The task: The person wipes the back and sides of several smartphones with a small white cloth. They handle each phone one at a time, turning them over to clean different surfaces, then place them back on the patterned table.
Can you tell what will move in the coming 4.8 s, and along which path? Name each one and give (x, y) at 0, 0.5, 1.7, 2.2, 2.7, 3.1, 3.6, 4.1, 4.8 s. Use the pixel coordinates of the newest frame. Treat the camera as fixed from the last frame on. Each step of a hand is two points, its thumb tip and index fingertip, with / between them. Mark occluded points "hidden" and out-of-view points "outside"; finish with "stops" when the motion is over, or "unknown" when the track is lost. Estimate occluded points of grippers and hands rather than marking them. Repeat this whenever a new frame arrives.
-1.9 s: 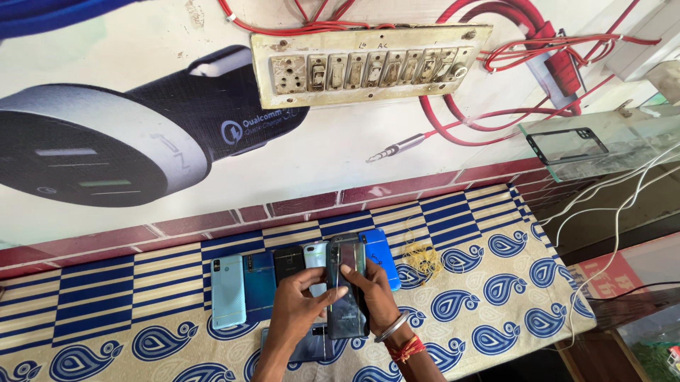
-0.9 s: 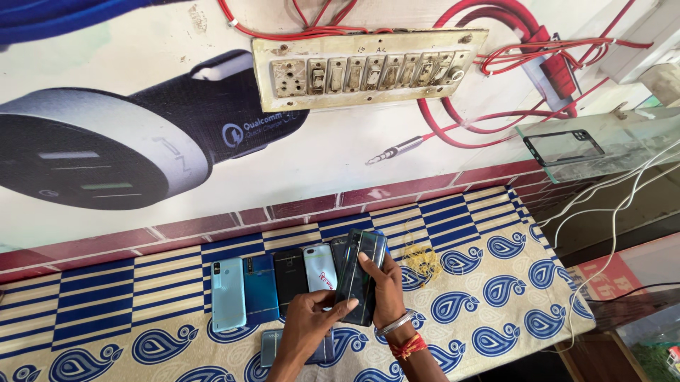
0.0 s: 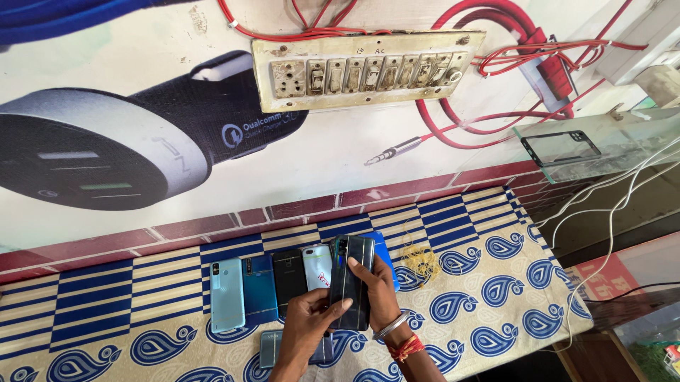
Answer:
dark glossy smartphone with rainbow sheen: (352, 282) (350, 282) (352, 287) (351, 285) (353, 289) (354, 291) (355, 296) (358, 298) (357, 305)
left hand: (349, 302)/(344, 306) (344, 299)/(341, 295) (350, 316)/(346, 301) (362, 322)/(345, 290) (367, 332)/(339, 279) (367, 334)/(333, 287) (365, 339)/(341, 284) (362, 341)/(337, 291) (364, 348)/(340, 299)
right hand: (352, 260)/(350, 256) (350, 259)/(347, 255) (365, 252)/(361, 241) (370, 246)/(365, 240) (375, 246)/(373, 245) (377, 244)/(376, 249) (380, 241)/(373, 251) (381, 243)/(373, 254) (381, 251)/(371, 261)

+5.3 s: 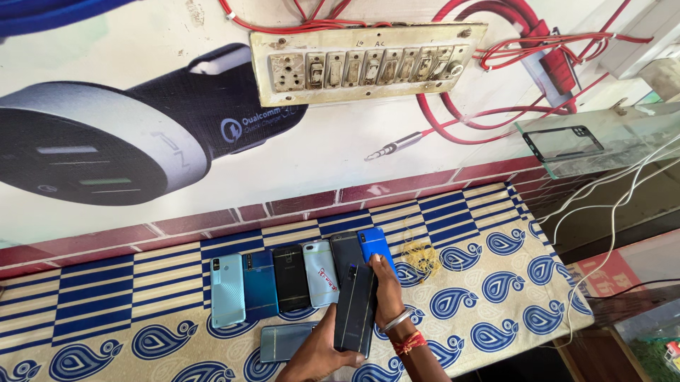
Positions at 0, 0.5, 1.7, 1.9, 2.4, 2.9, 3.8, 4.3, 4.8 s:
dark glossy smartphone with rainbow sheen: (355, 309) (357, 306) (369, 286) (367, 286) (382, 278) (376, 272) (370, 261) stops
left hand: (361, 365)/(339, 305) (365, 354)/(347, 300) (363, 327)/(357, 295) (365, 326)/(358, 296) (376, 311)/(373, 296) (342, 347)/(337, 319) (297, 359)/(314, 329) (298, 362)/(315, 328) (307, 371)/(305, 320)
right hand: (375, 256)/(368, 263) (373, 259)/(367, 267) (371, 290)/(367, 275) (372, 302)/(371, 284) (395, 292)/(393, 279) (387, 282)/(385, 269) (380, 275)/(384, 261) (361, 290)/(386, 262) (363, 291)/(381, 266)

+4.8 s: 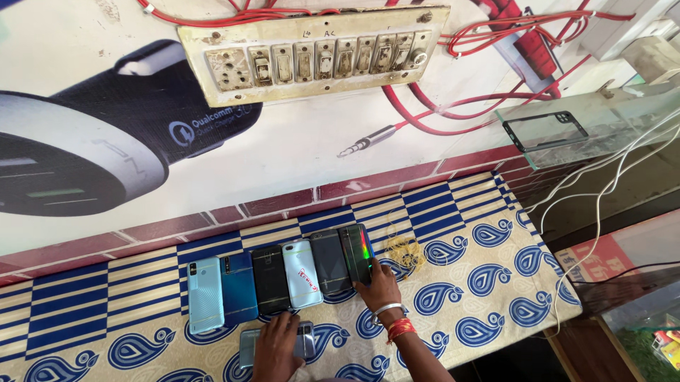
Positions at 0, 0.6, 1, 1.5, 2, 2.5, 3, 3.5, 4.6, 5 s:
blue-grey Vivo smartphone: (276, 345) (300, 317) (310, 325) (310, 317) (310, 319) (307, 317) (308, 317) (314, 319) (317, 312) (318, 310)
left hand: (301, 365)/(299, 315) (312, 332)/(293, 304) (306, 292)/(299, 290) (306, 284)/(287, 279) (290, 292)/(290, 280) (289, 288)/(287, 282) (294, 286)/(292, 278) (299, 283)/(295, 278) (294, 264)/(299, 253) (284, 261)/(297, 269)
right hand: (356, 284)/(374, 259) (335, 280)/(343, 268) (316, 298)/(313, 292) (318, 286)/(295, 303) (322, 283)/(297, 296) (321, 281)/(294, 300) (324, 282)/(299, 296) (331, 283)/(305, 305) (321, 285)/(306, 300) (328, 281)/(305, 300)

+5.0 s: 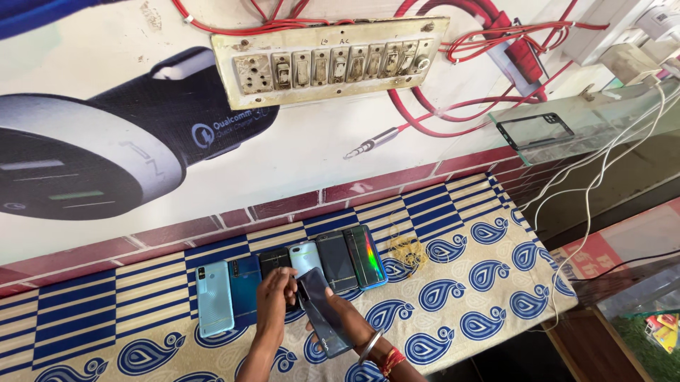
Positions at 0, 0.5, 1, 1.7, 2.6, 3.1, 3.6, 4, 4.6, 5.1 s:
blue-grey Vivo smartphone: (324, 313) (338, 295) (340, 296) (343, 285) (346, 281) (346, 280) (346, 286) (347, 287) stops
left hand: (285, 268)/(298, 275) (287, 285)/(292, 302) (300, 288)/(309, 301) (319, 294)/(324, 299) (348, 313)/(345, 306) (348, 308)/(341, 310) (369, 341)/(347, 316) (362, 337)/(352, 330) (359, 330)/(340, 338) (356, 330)/(341, 337)
right hand: (330, 286)/(308, 306) (340, 281)/(318, 287) (344, 281)/(317, 291) (352, 273)/(323, 277) (373, 262)/(336, 267) (366, 261)/(333, 268) (357, 264)/(326, 282) (354, 265)/(330, 268) (356, 263)/(332, 267) (359, 263)/(334, 269)

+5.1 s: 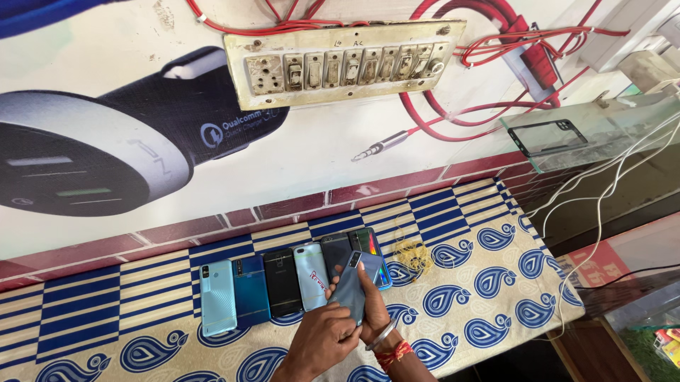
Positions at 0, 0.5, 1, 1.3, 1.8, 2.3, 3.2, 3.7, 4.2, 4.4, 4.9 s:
blue-grey Vivo smartphone: (354, 290) (353, 289) (355, 284) (358, 283) (366, 281) (354, 286) (346, 301) stops
left hand: (358, 332)/(343, 339) (345, 315)/(320, 332) (339, 313)/(316, 329) (333, 305)/(326, 335) (287, 290)/(304, 299) (314, 292)/(321, 288) (320, 306)/(310, 298) (321, 313)/(311, 305) (325, 317)/(325, 293) (315, 311)/(313, 284) (301, 297)/(305, 293)
right hand: (363, 264)/(337, 269) (364, 265)/(331, 271) (364, 264)/(339, 264) (368, 264)/(343, 260) (376, 262)/(355, 256) (364, 264)/(332, 268) (351, 277)/(322, 287) (350, 278)/(317, 290) (358, 271)/(322, 284) (363, 271)/(326, 282) (357, 272)/(320, 287)

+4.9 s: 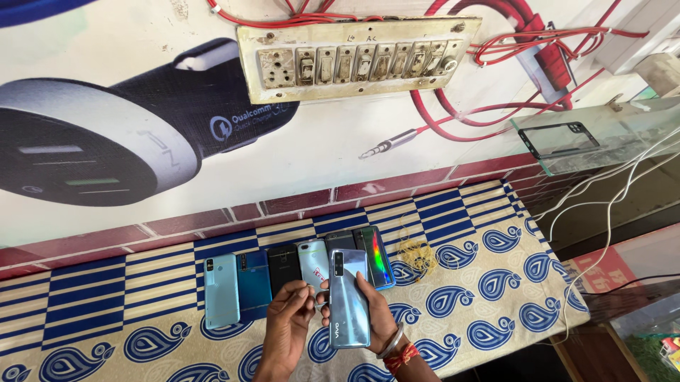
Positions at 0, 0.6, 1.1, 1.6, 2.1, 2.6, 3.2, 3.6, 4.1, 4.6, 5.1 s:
blue-grey Vivo smartphone: (350, 298) (345, 298) (347, 301) (345, 304) (338, 313) (338, 311) (347, 297) (355, 290) (364, 282) (355, 288) (347, 292)
left hand: (303, 293)/(307, 290) (307, 296)/(312, 287) (302, 296)/(311, 290) (306, 293)/(307, 282) (310, 273)/(311, 271) (327, 280)/(325, 284) (347, 299)/(335, 288) (353, 314)/(340, 302) (356, 320)/(347, 319) (351, 311)/(345, 309) (336, 298)/(337, 294)
right hand: (360, 271)/(323, 284) (354, 271)/(318, 282) (356, 273)/(320, 290) (353, 276)/(317, 292) (334, 293)/(323, 301) (337, 290)/(327, 302) (349, 274)/(342, 291) (361, 269)/(349, 279) (371, 262)/(360, 270) (361, 266)/(350, 275) (351, 272)/(340, 279)

